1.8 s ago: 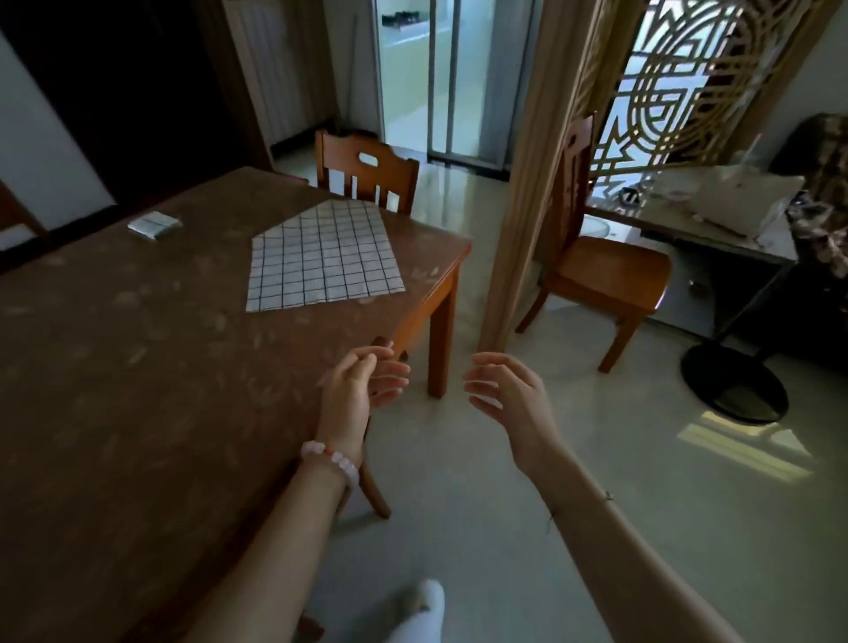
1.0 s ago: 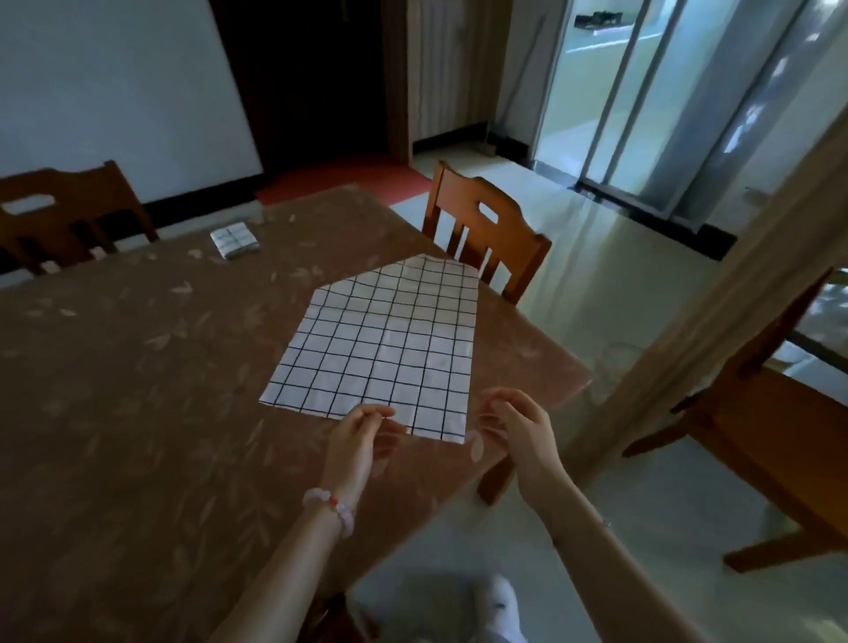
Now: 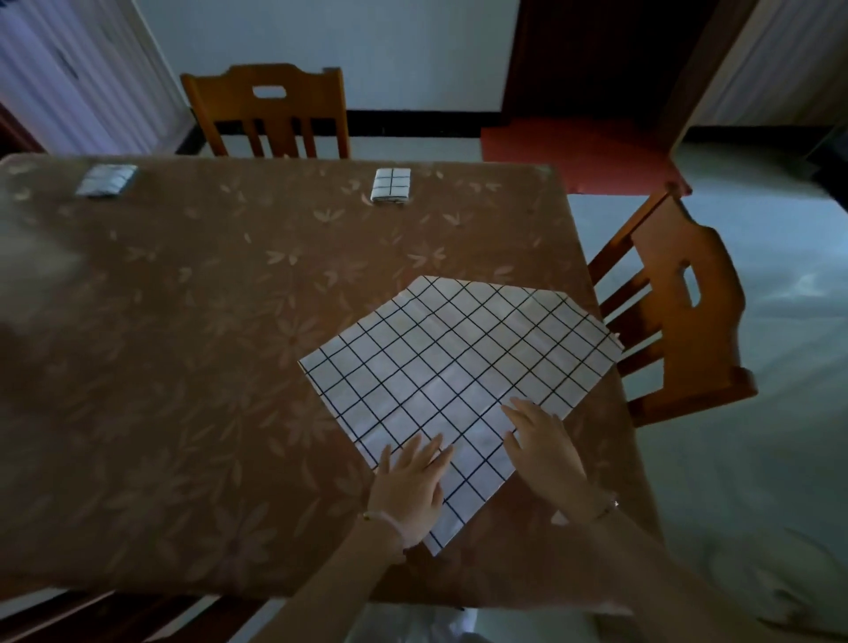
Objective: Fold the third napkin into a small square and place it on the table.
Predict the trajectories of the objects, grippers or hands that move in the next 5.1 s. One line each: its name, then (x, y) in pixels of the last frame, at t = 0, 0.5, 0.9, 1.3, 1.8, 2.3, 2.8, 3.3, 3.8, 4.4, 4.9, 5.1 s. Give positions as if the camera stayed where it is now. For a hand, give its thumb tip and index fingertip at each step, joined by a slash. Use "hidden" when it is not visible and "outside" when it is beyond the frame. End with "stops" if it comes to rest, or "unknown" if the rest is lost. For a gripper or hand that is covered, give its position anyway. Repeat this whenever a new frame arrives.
white grid-patterned cloth napkin: (458, 379) (441, 382) (410, 393) (396, 400) (393, 424) (396, 435) (401, 439) (404, 438) (371, 462) (374, 468) (380, 462) (388, 438)
left hand: (440, 473)/(453, 433) (385, 476)/(398, 442) (303, 471)/(324, 443) (332, 464)/(344, 422) (307, 505)/(317, 475) (349, 476)/(360, 444) (405, 448)/(409, 404) (403, 445)/(410, 403) (377, 442)/(395, 400) (372, 467)/(382, 451) (377, 450)/(382, 404) (373, 464)/(377, 431)
right hand: (506, 426)/(503, 400) (479, 456)/(475, 417) (414, 495)/(411, 478) (440, 467)/(437, 428) (429, 526)/(428, 486) (432, 466)/(432, 431) (471, 421)/(467, 396) (494, 374)/(494, 368) (454, 445)/(444, 450) (460, 416)/(472, 411) (486, 391)/(491, 370) (520, 347)/(529, 328)

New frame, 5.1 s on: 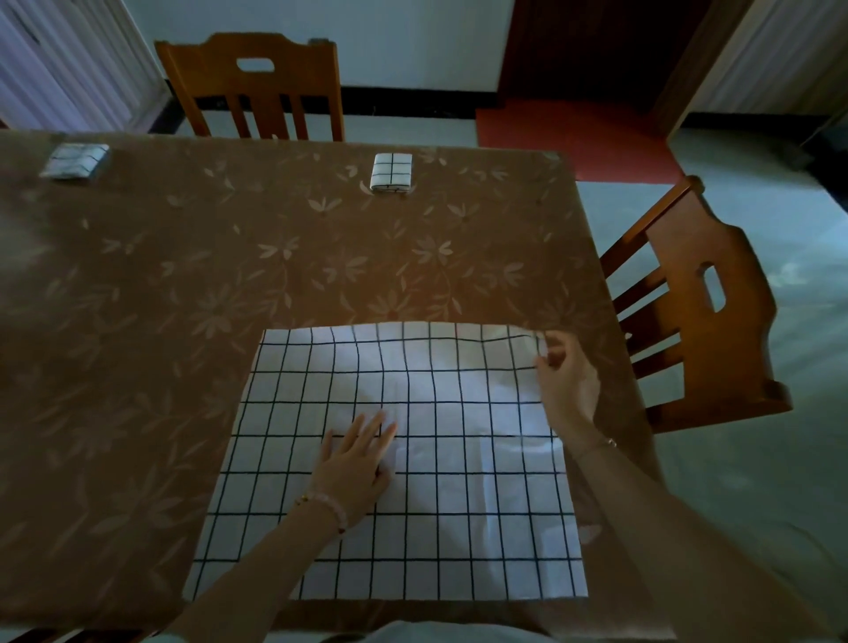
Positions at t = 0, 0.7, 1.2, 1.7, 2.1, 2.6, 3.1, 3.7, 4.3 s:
white grid-patterned cloth napkin: (396, 448) (403, 431) (413, 429) (412, 434) (411, 434) (409, 417) stops
left hand: (383, 479)/(384, 441) (391, 445)/(391, 402) (386, 482)/(384, 457) (375, 528)/(379, 484) (368, 581)/(379, 522) (366, 560)/(379, 513) (360, 538)/(365, 528) (337, 573)/(355, 520) (259, 551)/(272, 524)
right hand: (539, 354)/(548, 333) (487, 409)/(481, 383) (456, 477)/(457, 449) (446, 510)/(445, 485) (445, 589)/(437, 536) (462, 561)/(446, 520) (456, 545)/(457, 542) (465, 544)/(462, 529) (506, 532)/(505, 526)

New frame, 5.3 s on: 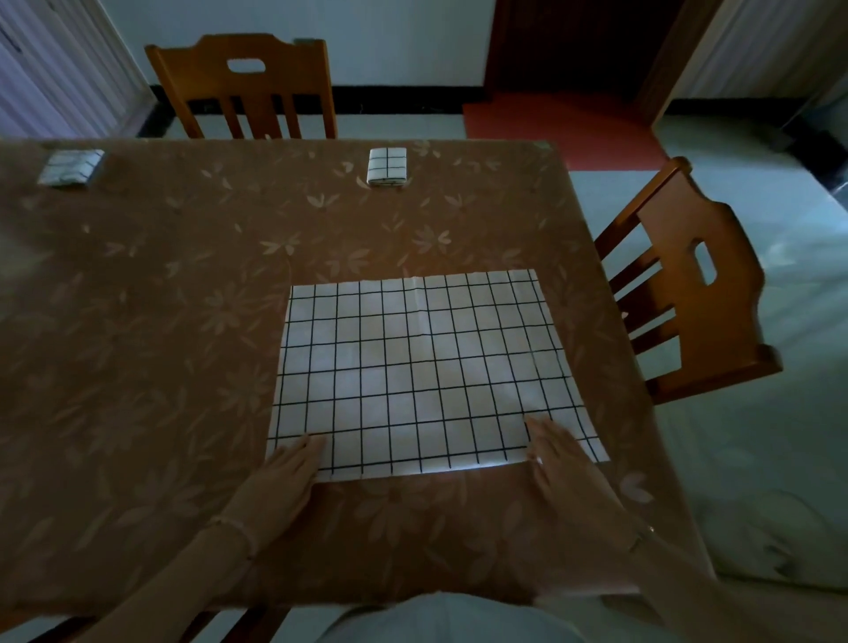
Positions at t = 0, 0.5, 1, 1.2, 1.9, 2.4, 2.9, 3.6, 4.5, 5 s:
white grid-patterned cloth napkin: (427, 371) (425, 380) (425, 356) (424, 342) (425, 325) stops
left hand: (289, 526)/(310, 467) (307, 470)/(320, 434) (293, 364)/(290, 371) (299, 325)/(299, 329) (322, 271)/(325, 275) (322, 275)/(323, 279) (400, 333)/(403, 309) (401, 342)/(394, 322) (365, 391)/(373, 359) (330, 394)/(342, 367)
right hand: (542, 456)/(537, 432) (550, 448)/(545, 436) (552, 357)/(550, 356) (543, 320)/(544, 322) (515, 271)/(515, 274) (511, 270)/(512, 273) (461, 309)/(459, 291) (447, 340)/(455, 317) (467, 368)/(464, 359) (493, 372)/(487, 362)

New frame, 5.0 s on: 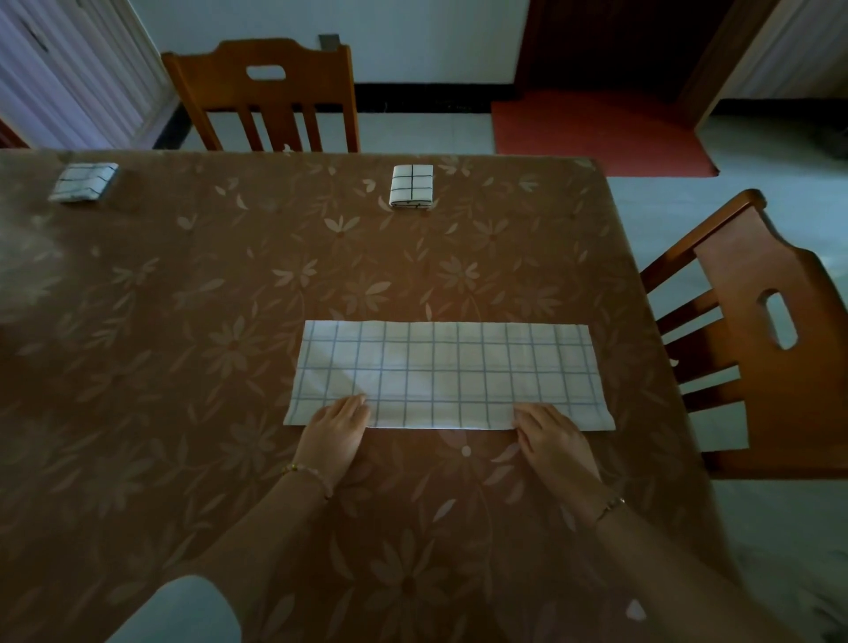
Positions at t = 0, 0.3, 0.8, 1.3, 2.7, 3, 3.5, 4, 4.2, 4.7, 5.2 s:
white grid-patterned cloth napkin: (448, 374) (452, 421) (454, 514) (457, 503) (451, 467) stops
left hand: (341, 452)/(356, 421) (338, 519)/(355, 472) (316, 617)/(342, 569) (343, 546)/(349, 508) (343, 431)/(347, 435) (346, 435)/(346, 433) (435, 477)/(433, 442) (433, 483)/(430, 440) (433, 482)/(429, 438) (434, 483)/(430, 442) (360, 474)/(359, 439)
right hand: (524, 436)/(518, 424) (535, 477)/(529, 469) (545, 596)/(537, 578) (543, 551)/(546, 549) (522, 437)/(522, 437) (522, 441)/(525, 433) (522, 450)/(529, 431) (459, 463)/(459, 431) (480, 466)/(489, 424) (520, 452)/(527, 420) (470, 478)/(479, 440)

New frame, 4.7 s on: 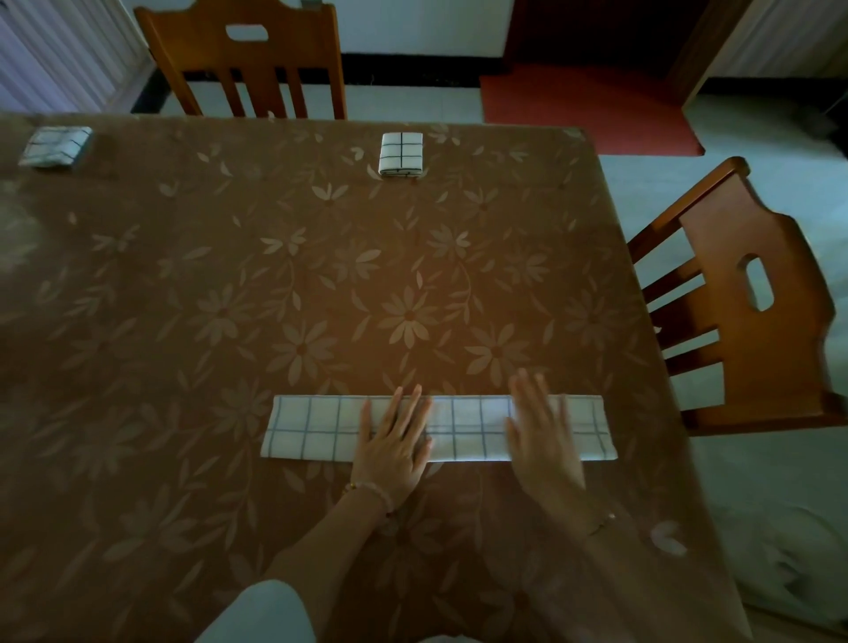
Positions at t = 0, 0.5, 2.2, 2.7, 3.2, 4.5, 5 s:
white grid-patterned cloth napkin: (439, 427) (443, 429) (439, 450) (439, 446) (440, 443) (434, 457) (446, 427)
left hand: (426, 443)/(421, 405) (354, 435)/(352, 403) (395, 503)/(422, 481) unknown
right hand: (510, 410)/(517, 380) (461, 436)/(469, 402) (500, 508)/(472, 482) (509, 513)/(471, 482) (514, 510)/(472, 477) (481, 489)/(465, 475) unknown

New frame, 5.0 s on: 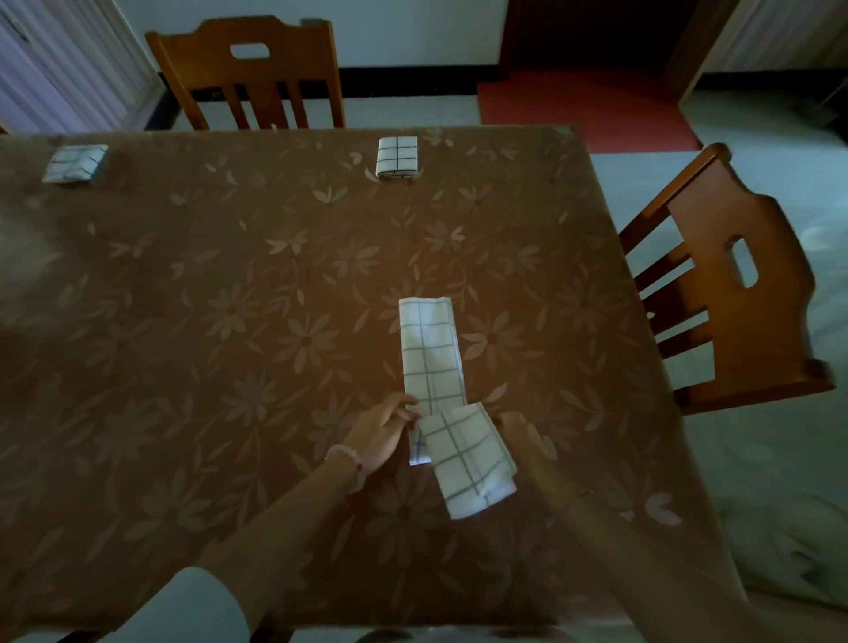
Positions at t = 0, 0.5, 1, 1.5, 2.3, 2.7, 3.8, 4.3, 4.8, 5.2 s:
white grid-patterned cloth napkin: (444, 408) (437, 381) (434, 381) (433, 376) (446, 351) (445, 342) (444, 336) (448, 335) stops
left hand: (397, 415)/(416, 407) (424, 374)/(422, 383) (405, 377)/(402, 373) (398, 361)/(395, 349) (418, 300)/(415, 300) (414, 294)/(410, 296) (422, 323)/(426, 307) (447, 410)/(457, 393) (424, 398)/(434, 392) (468, 373)/(459, 340)

